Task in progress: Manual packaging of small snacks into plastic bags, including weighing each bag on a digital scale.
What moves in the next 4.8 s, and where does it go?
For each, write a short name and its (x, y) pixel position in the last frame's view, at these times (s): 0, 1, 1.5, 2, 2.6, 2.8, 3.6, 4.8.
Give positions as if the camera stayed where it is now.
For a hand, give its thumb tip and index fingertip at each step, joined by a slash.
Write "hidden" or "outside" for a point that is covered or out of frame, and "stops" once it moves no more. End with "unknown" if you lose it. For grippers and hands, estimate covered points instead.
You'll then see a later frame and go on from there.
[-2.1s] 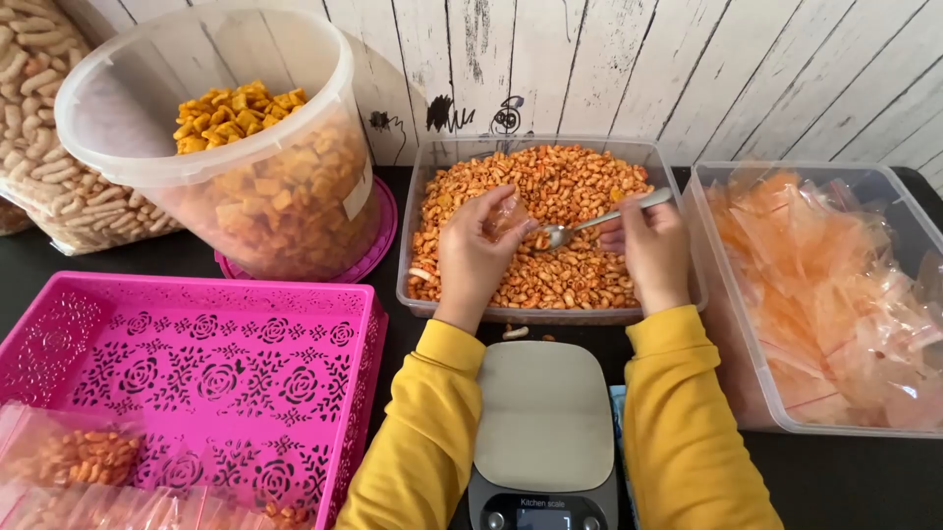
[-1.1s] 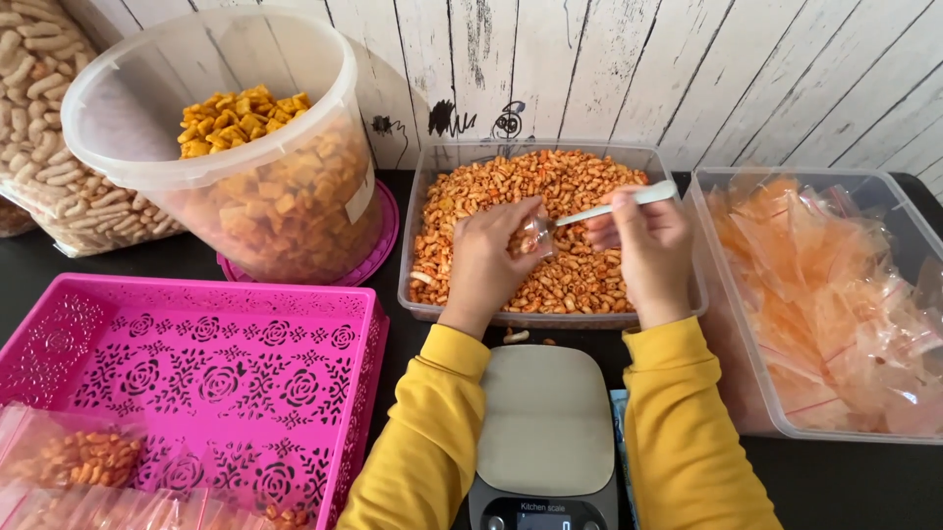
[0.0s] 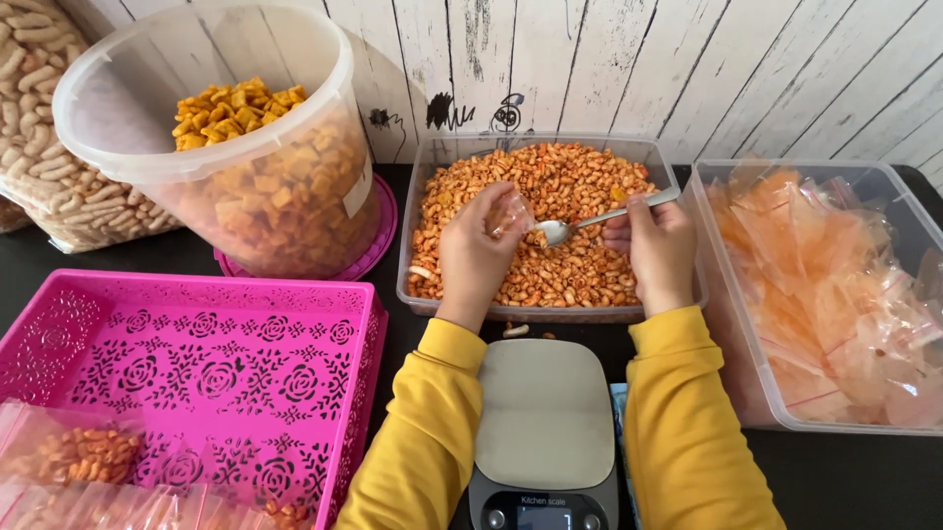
metal spoon: (607, 216) (627, 194) (597, 215) (589, 217) (634, 189) (609, 195) (643, 188) (623, 208)
left hand: (524, 221)/(511, 182) (519, 222)/(504, 180) (522, 218)/(501, 177) (518, 220)/(499, 178) (516, 224)/(499, 180) (537, 226)/(513, 180) (549, 233)/(516, 202) (508, 199)/(507, 173)
right hand: (638, 199)/(627, 205) (660, 178)/(650, 177) (625, 199)/(613, 205) (613, 201)/(607, 205) (674, 175)/(663, 179) (631, 177)/(624, 180) (683, 174)/(672, 180) (615, 217)/(617, 203)

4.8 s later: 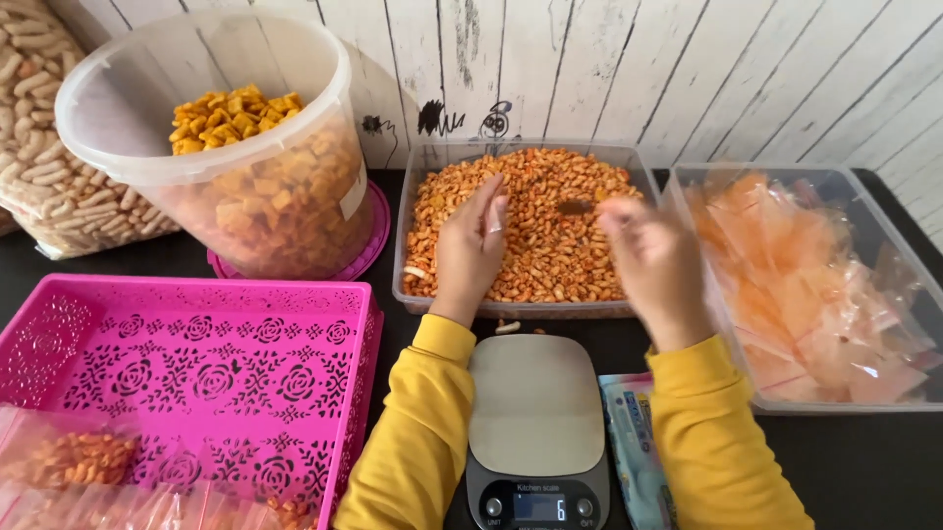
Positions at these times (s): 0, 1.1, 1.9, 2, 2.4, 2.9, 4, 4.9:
metal spoon: (607, 208) (565, 278) stops
small clear zip bag: (498, 218) (541, 428) (544, 419) (544, 419) (542, 424) outside (20, 486) hidden
left hand: (499, 200)/(497, 176) (525, 379)/(507, 365) (486, 359)/(473, 341) (495, 359)/(488, 349) (535, 376)/(527, 376) outside (18, 486)/outside (758, 342)/(768, 325)
right hand: (600, 214)/(601, 202) (556, 384)/(558, 376) (622, 363)/(620, 347) (622, 363)/(618, 347) (602, 375)/(601, 351) (398, 500)/(379, 476) (125, 446)/(107, 445) (820, 329)/(797, 319)

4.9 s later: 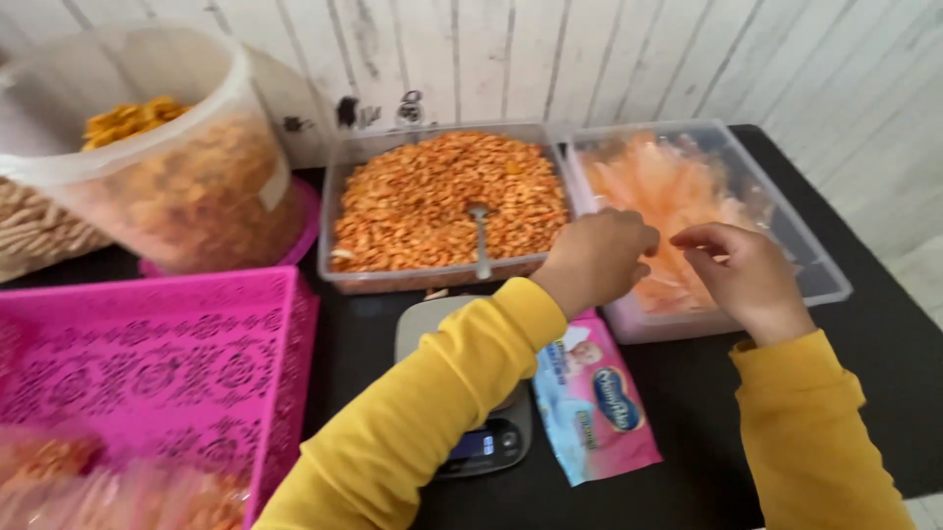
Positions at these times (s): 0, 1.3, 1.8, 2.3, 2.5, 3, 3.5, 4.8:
small clear zip bag: hidden (629, 203) (617, 215) (559, 196) (556, 201) (530, 204) (445, 208) (405, 194)
small clear zip bag: hidden (656, 275) (678, 265) (704, 255) (690, 257) hidden hidden hidden
left hand: (644, 268)/(652, 253) (637, 215)/(634, 202) (627, 222)/(621, 220) (561, 186)/(561, 190) (560, 191)/(561, 187) (526, 200)/(520, 199) (448, 201)/(435, 211) (442, 213)/(389, 145)
right hand: (692, 249)/(676, 244) (656, 293)/(663, 260) (673, 245)/(685, 189) (706, 243)/(712, 257) (665, 273)/(694, 237) (663, 233)/(652, 224) (465, 200)/(453, 189) (468, 242)/(464, 235)

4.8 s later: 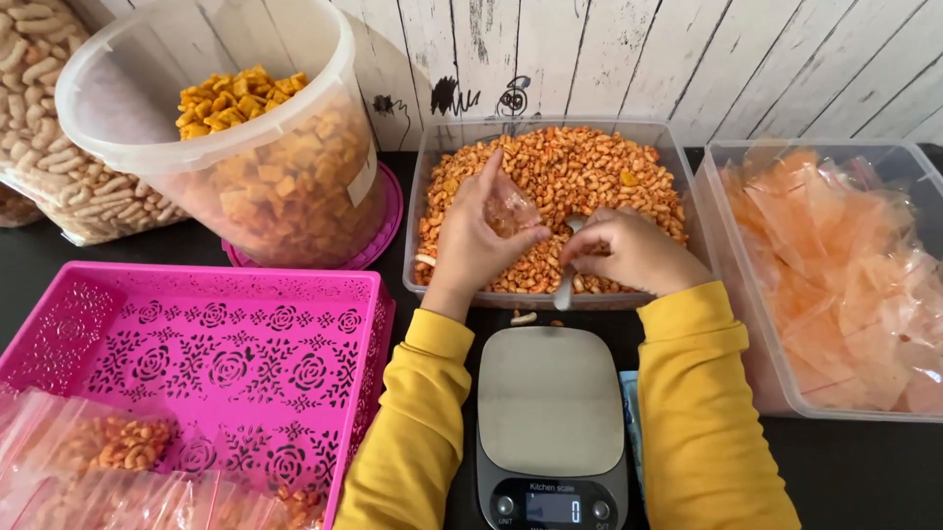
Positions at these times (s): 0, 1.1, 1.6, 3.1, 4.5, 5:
metal spoon: (569, 265) (607, 204) (651, 183) (630, 199) (637, 183) (614, 204)
left hand: (549, 236)/(499, 150) (528, 229)/(502, 156) (532, 233)/(507, 161) (545, 221)/(496, 150) stops
right hand: (570, 267)/(564, 257) (631, 183)/(618, 194) (687, 159)/(670, 173) (656, 182)/(641, 193) (664, 164)/(656, 168) (638, 185)/(629, 192)

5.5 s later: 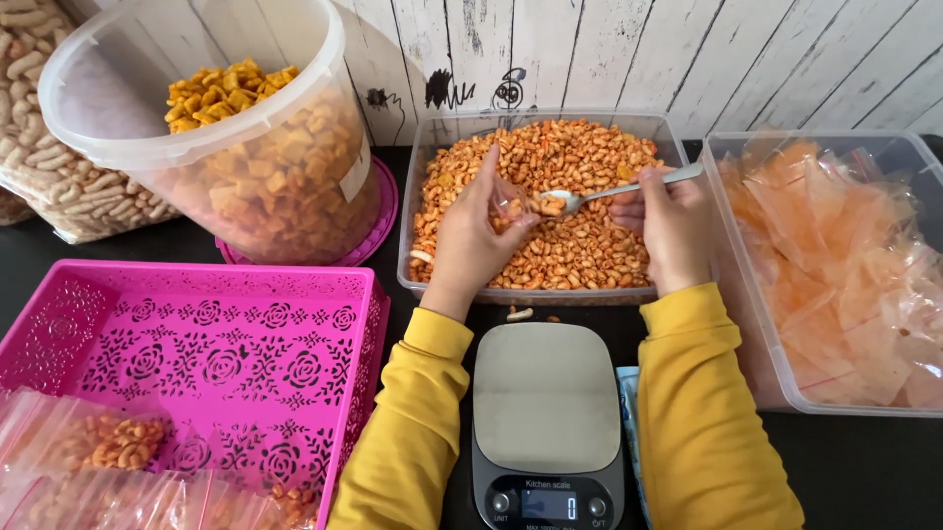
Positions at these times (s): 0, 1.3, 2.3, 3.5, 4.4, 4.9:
metal spoon: (619, 188) (610, 261) (590, 274) stops
small clear zip bag: (508, 206) (499, 214) (556, 405) (556, 409) (199, 438) (108, 434)
left hand: (536, 218)/(493, 143) (519, 228)/(514, 148) (532, 369)/(529, 353) (517, 360)/(509, 347) (127, 493)/(134, 487) (35, 469)/(30, 445)
right hand: (652, 170)/(641, 180) (587, 279)/(603, 258) (581, 373)/(577, 364) (609, 362)/(605, 340) (226, 412)/(211, 410) (145, 439)/(148, 412)

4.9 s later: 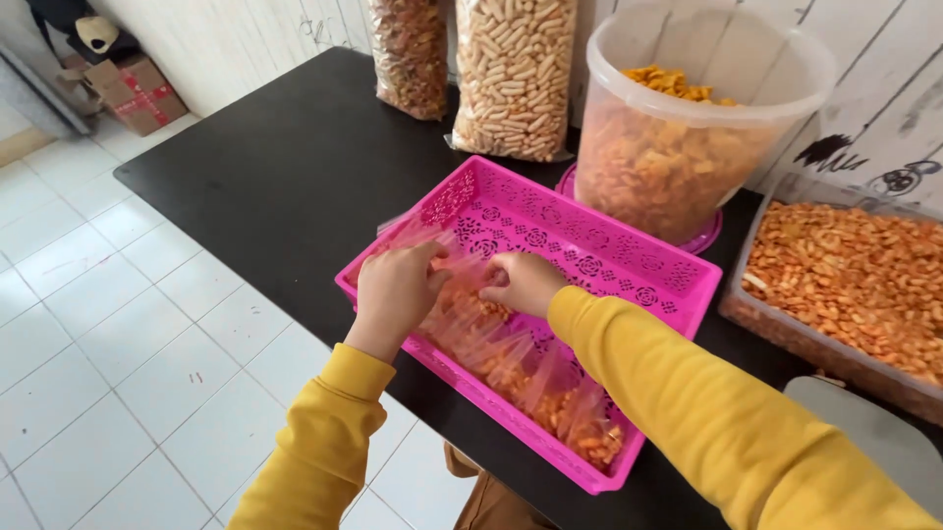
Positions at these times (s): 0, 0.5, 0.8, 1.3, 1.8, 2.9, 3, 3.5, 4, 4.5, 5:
small clear zip bag: hidden hidden hidden hidden hidden outside outside (926, 274) (914, 269) (917, 271) (901, 279)
left hand: (442, 275)/(443, 259) (439, 270)/(433, 245) (585, 260)/(578, 231) outside outside outside outside outside outside/(934, 238) outside (931, 321)/(917, 248)
right hand: (484, 297)/(486, 281) (485, 305)/(488, 264) (604, 277)/(603, 242) outside outside outside outside outside outside outside outside

